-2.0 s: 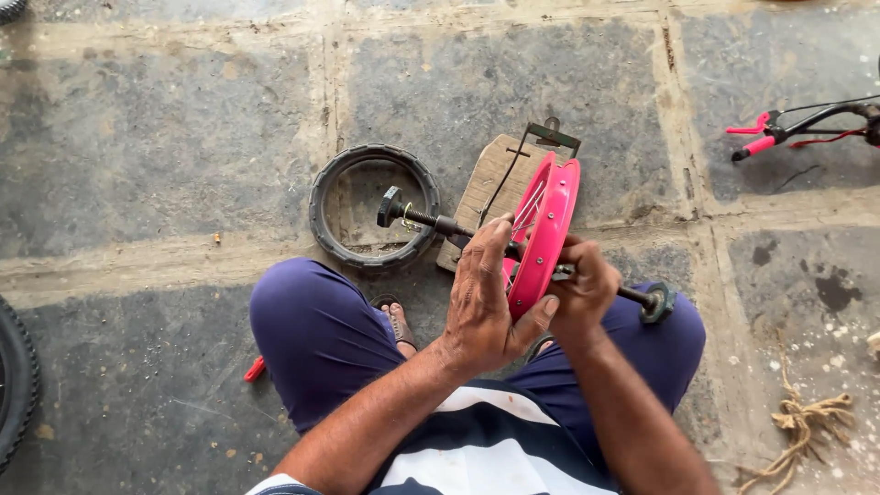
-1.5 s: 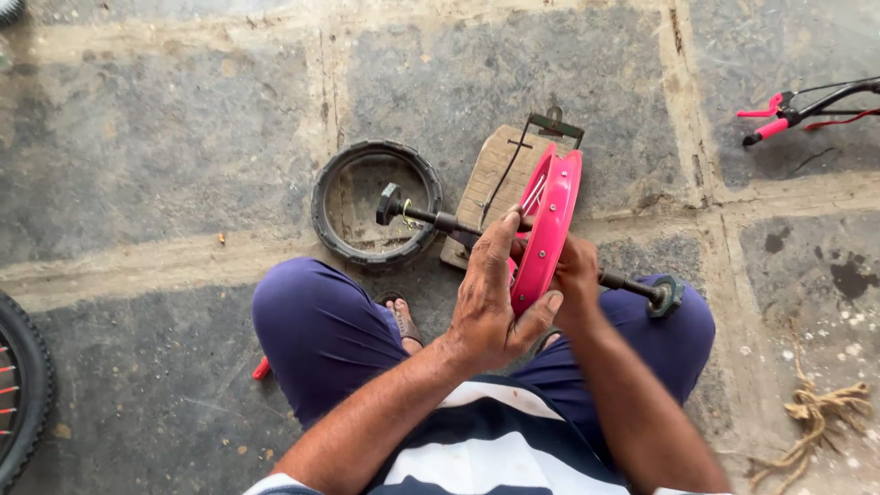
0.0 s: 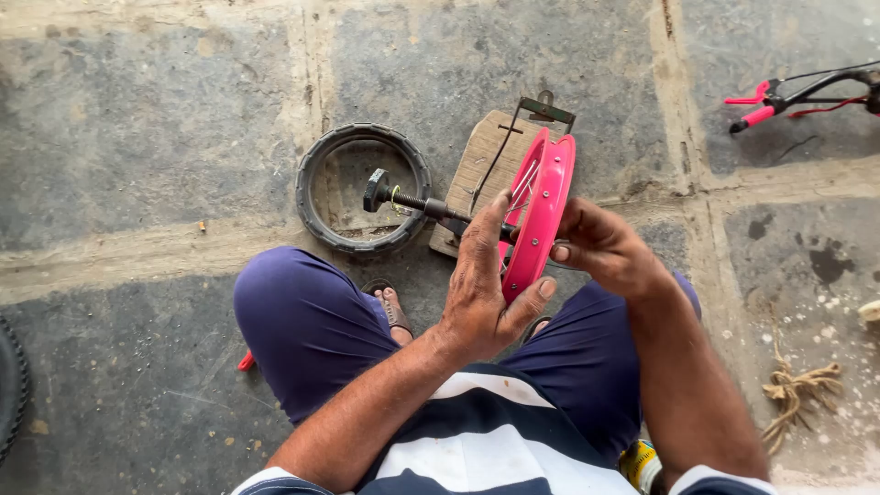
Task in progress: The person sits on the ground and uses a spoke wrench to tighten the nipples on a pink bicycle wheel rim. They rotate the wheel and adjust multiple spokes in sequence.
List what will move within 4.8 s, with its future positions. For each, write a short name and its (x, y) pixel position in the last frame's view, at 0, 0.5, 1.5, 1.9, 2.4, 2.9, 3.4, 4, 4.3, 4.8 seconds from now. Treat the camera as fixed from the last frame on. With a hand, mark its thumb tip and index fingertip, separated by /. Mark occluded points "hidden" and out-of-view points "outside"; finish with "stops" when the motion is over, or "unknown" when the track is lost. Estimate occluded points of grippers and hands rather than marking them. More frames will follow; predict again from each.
left hand: (547, 287)/(494, 201) (545, 289)/(493, 206) (541, 286)/(536, 232) (548, 288)/(501, 213) (559, 285)/(491, 192) (552, 287)/(492, 200) (551, 281)/(497, 197) (551, 282)/(497, 200) (554, 275)/(498, 193) (554, 270)/(500, 189)
right hand: (550, 262)/(547, 239) (549, 255)/(527, 217) (552, 234)/(537, 218) (521, 252)/(545, 240) (538, 236)/(524, 206) (543, 252)/(542, 235) (556, 245)/(525, 216) (535, 240)/(545, 210) (547, 233)/(516, 213) (546, 240)/(549, 217)

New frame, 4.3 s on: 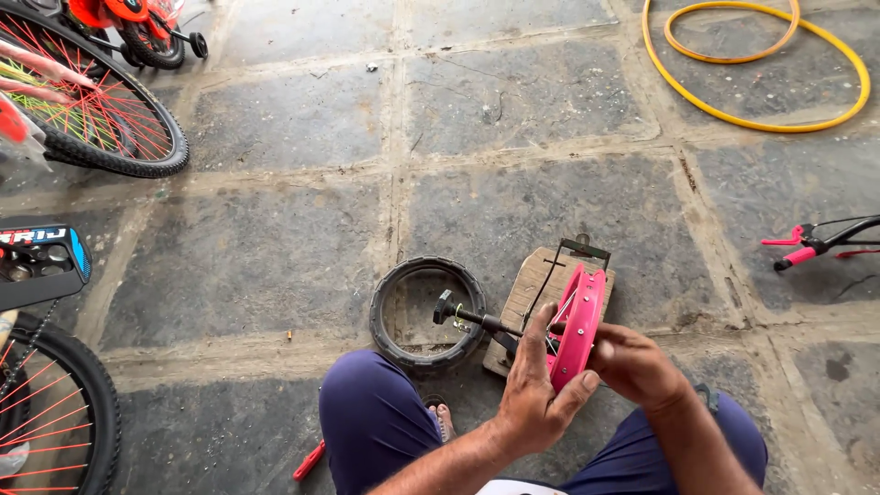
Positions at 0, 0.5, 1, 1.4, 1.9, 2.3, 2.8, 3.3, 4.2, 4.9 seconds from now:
left hand: (591, 376)/(540, 305) (591, 372)/(542, 303) (591, 377)/(544, 306) (588, 384)/(541, 313) (590, 378)/(544, 306) (590, 377)/(549, 307) (590, 378)/(549, 310) (591, 378)/(544, 310) (590, 379)/(544, 310) (602, 391)/(543, 309)
right hand: (586, 344)/(559, 327) (588, 352)/(589, 332) (574, 344)/(585, 320) (562, 345)/(563, 318) (575, 339)/(592, 337) (601, 346)/(574, 320) (563, 353)/(563, 323) (604, 345)/(583, 322) (588, 360)/(589, 343) (582, 357)/(579, 330)

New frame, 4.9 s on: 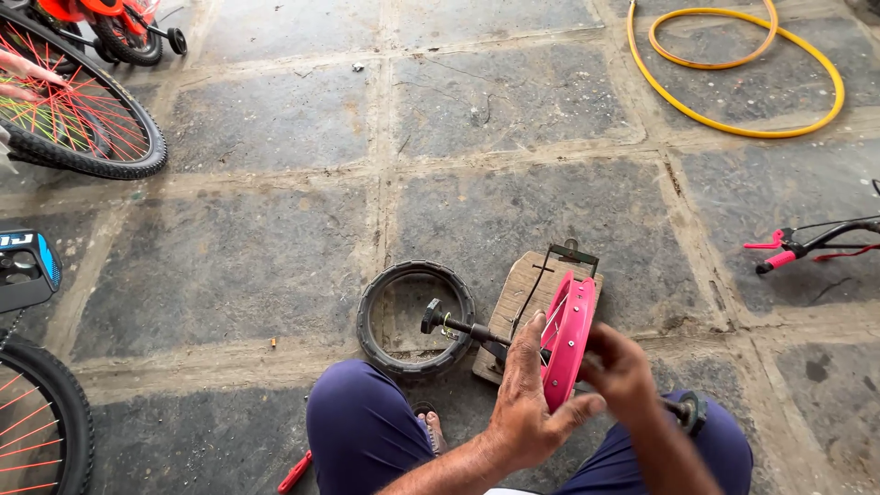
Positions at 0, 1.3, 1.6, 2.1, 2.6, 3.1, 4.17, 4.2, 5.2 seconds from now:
small metal spoke wrench: hidden hidden hidden hidden (596, 361) hidden (588, 381) (592, 374) hidden
left hand: (595, 403)/(535, 319) (594, 409)/(534, 322) (595, 401)/(535, 318) (597, 405)/(536, 322) (596, 406)/(530, 321) (587, 421)/(528, 333) (589, 417)/(532, 329) stops
right hand: (573, 366)/(570, 338) (584, 373)/(584, 355) (578, 370)/(559, 337) (549, 359)/(556, 328) (570, 357)/(575, 336) (585, 368)/(556, 346) (555, 368)/(578, 358) (562, 380)/(577, 360) (548, 353)/(561, 327)

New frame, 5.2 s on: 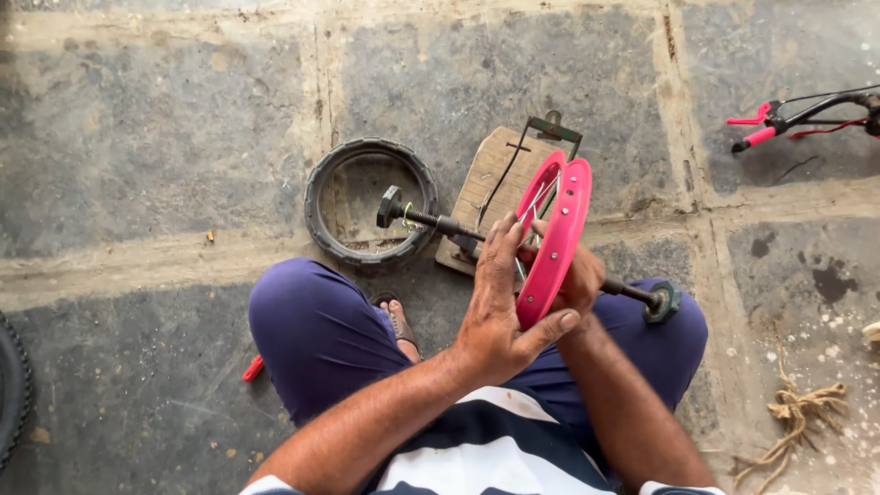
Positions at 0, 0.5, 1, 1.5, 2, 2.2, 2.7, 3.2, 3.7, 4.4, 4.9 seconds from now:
left hand: (573, 320)/(514, 224) (566, 325)/(506, 234) (548, 347)/(523, 267) (582, 302)/(526, 201) (589, 309)/(516, 199) (589, 307)/(516, 198) (583, 314)/(510, 207) (585, 315)/(512, 208) (583, 317)/(510, 210) (582, 318)/(509, 212) (572, 320)/(518, 212)
right hand: (523, 252)/(541, 223) (536, 272)/(554, 243) (581, 221)/(568, 210) (566, 246)/(562, 218) (538, 245)/(568, 238) (552, 247)/(567, 230) (547, 242)/(553, 221) (573, 238)/(564, 225) (553, 246)/(564, 240) (529, 247)/(524, 224) (563, 222)/(572, 215)

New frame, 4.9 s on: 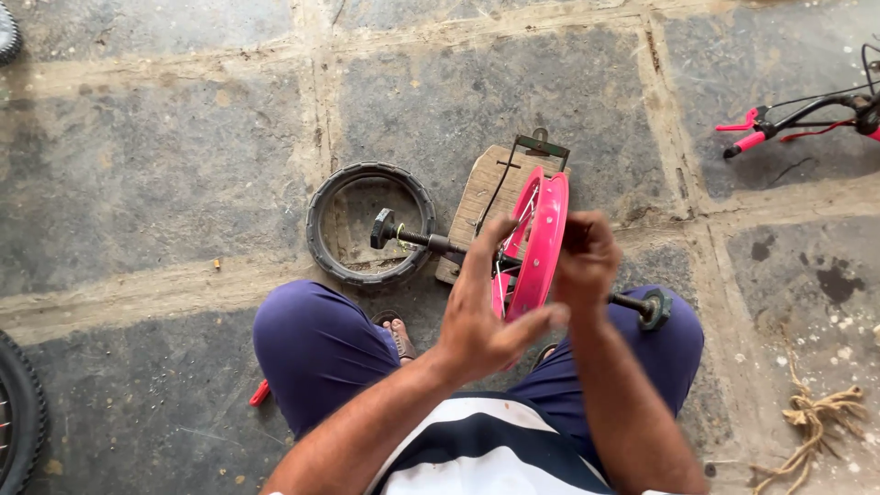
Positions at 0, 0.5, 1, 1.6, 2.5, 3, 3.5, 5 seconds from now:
left hand: (559, 329)/(502, 228) (570, 326)/(505, 225) (527, 285)/(513, 221) (522, 291)/(505, 226) (511, 293)/(504, 228) (522, 252)/(510, 208) (531, 238)/(508, 196) (513, 282)/(499, 227)
right hand: (551, 234)/(559, 227) (570, 269)/(563, 254) (534, 275)/(534, 242) (542, 286)/(540, 243) (533, 289)/(552, 270) (541, 248)/(557, 226) (535, 232)/(530, 217) (548, 292)/(524, 255)

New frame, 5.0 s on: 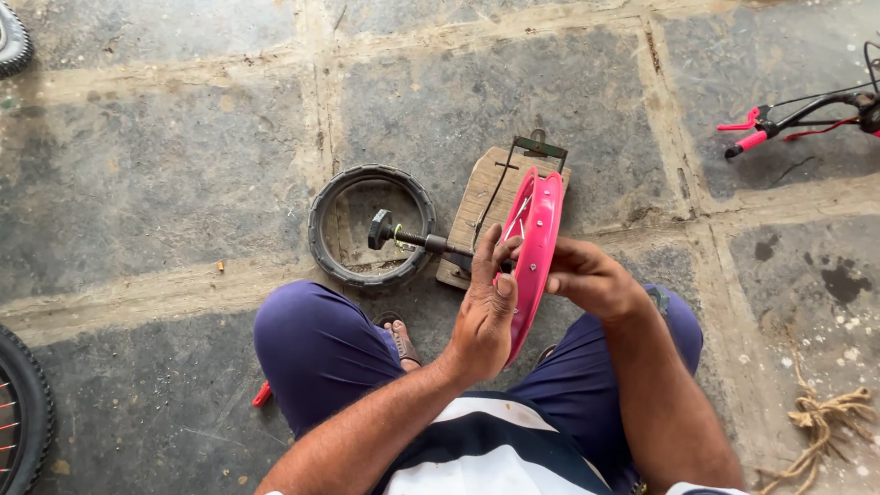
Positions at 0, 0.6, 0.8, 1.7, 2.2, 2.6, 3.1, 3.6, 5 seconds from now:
right hand: (542, 290)/(519, 254) (510, 273)/(512, 261) (544, 291)/(536, 256) (536, 289)/(550, 270) (531, 270)/(545, 245) (508, 269)/(513, 251) (519, 275)/(532, 257) (554, 289)/(537, 257) (535, 284)/(537, 260)

